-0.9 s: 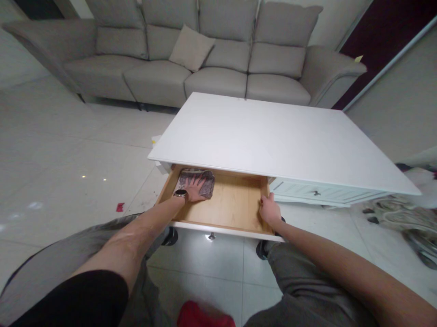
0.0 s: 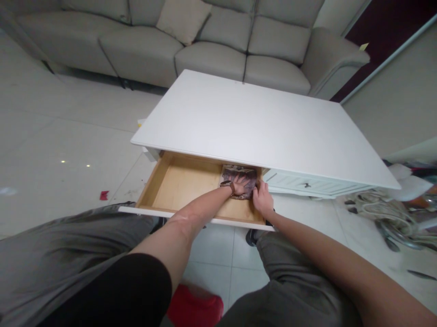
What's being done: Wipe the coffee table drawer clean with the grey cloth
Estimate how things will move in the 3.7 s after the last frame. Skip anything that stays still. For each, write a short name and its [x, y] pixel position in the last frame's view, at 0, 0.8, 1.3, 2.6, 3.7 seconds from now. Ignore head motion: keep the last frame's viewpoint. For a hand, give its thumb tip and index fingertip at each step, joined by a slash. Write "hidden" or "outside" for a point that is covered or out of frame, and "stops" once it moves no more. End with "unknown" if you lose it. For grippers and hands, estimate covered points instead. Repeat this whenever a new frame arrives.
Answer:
grey patterned cloth: [239, 181] [219, 192] [182, 185] [184, 176] [239, 186]
wooden drawer with white front: [201, 191] [207, 191] [214, 190] [212, 196] [203, 198]
left hand: [250, 191]/[249, 180] [216, 208]/[230, 188] [174, 201]/[188, 178] [180, 187]/[192, 169] [240, 201]/[251, 187]
right hand: [255, 187]/[257, 181] [255, 184]/[257, 180] [256, 190]/[256, 183] [257, 200]/[255, 195] [256, 200]/[256, 196]

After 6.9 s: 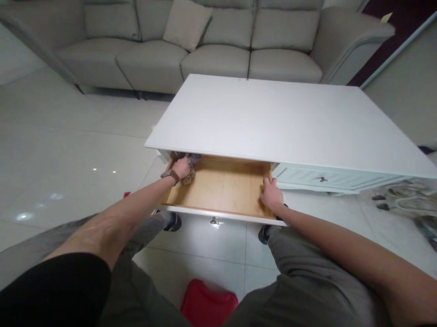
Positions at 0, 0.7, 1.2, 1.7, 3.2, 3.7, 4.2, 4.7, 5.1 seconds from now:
grey patterned cloth: [188, 166] [179, 168] [171, 170] [168, 165] [174, 169] [169, 187] [205, 177] [215, 186] [213, 189]
right hand: [266, 191]/[264, 184] [267, 197]/[264, 191] stops

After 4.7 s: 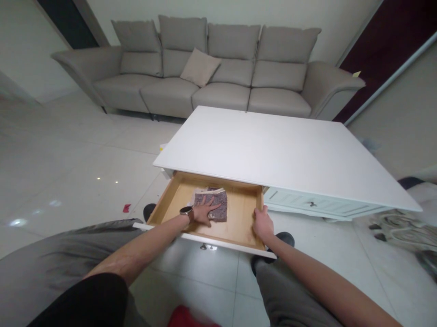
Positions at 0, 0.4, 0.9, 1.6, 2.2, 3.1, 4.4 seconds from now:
grey patterned cloth: [211, 204] [207, 208] [200, 207] [195, 191] [235, 198] [211, 217] [226, 199]
wooden drawer with white front: [210, 211] [213, 211] [205, 208] [206, 208] [201, 209] stops
left hand: [209, 227]/[219, 205] [180, 221]/[188, 209] [192, 238]/[198, 241] [197, 240]/[201, 243] [193, 239]/[199, 240] stops
right hand: [260, 219]/[256, 216] [258, 218]/[256, 216] [218, 234]/[212, 211] [193, 205]/[192, 193] [234, 208]/[237, 195] [218, 232]/[212, 216] [233, 214]/[229, 196]

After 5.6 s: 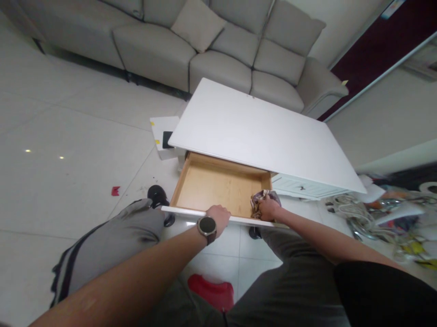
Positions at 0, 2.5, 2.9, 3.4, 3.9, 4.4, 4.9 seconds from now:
grey patterned cloth: [264, 203] [260, 204] [249, 193] [248, 201] [237, 200] [196, 193] [233, 181]
left hand: [224, 217]/[225, 220] [224, 218]/[225, 219] [223, 217]/[225, 215] [222, 221]/[225, 212] [224, 235]/[235, 221] [222, 233]/[235, 220] [223, 230]/[235, 218]
right hand: [259, 216]/[258, 211] [261, 211]/[257, 208] [257, 210]/[246, 197] [252, 217]/[244, 204] [238, 212]/[227, 203] [192, 206]/[184, 196] [234, 192]/[228, 179]

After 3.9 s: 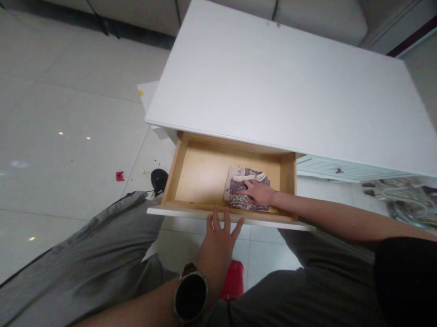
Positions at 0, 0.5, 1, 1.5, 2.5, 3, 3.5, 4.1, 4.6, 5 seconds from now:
grey patterned cloth: [247, 188] [196, 181] [242, 165] [217, 181] [259, 203] [226, 202] [238, 189] [249, 176] [208, 165] [219, 162]
left hand: [228, 237]/[242, 219] [225, 235]/[242, 219] [227, 233]/[243, 217] [234, 239]/[252, 233] [240, 239]/[257, 237] [227, 226]/[240, 219] [227, 228]/[240, 220] [239, 236]/[253, 233] unknown
right hand: [247, 203]/[235, 191] [193, 197]/[183, 186] [244, 178]/[237, 162] [222, 185]/[212, 172] [259, 204]/[251, 212] [235, 204]/[227, 212] unknown

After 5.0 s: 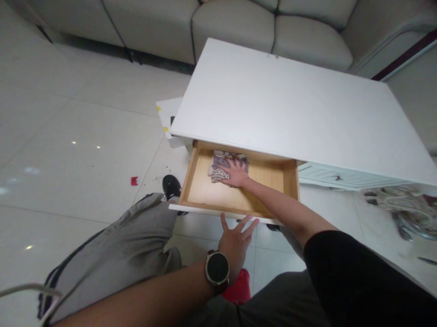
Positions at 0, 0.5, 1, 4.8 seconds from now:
grey patterned cloth: [228, 168] [259, 174] [213, 165] [288, 194]
left hand: [250, 237]/[268, 227] [251, 239]/[269, 233] [248, 240]/[260, 241] [241, 192]/[248, 183]
right hand: [220, 183]/[218, 166] [252, 187]/[250, 172] [197, 179]/[200, 163] [290, 200]/[283, 186]

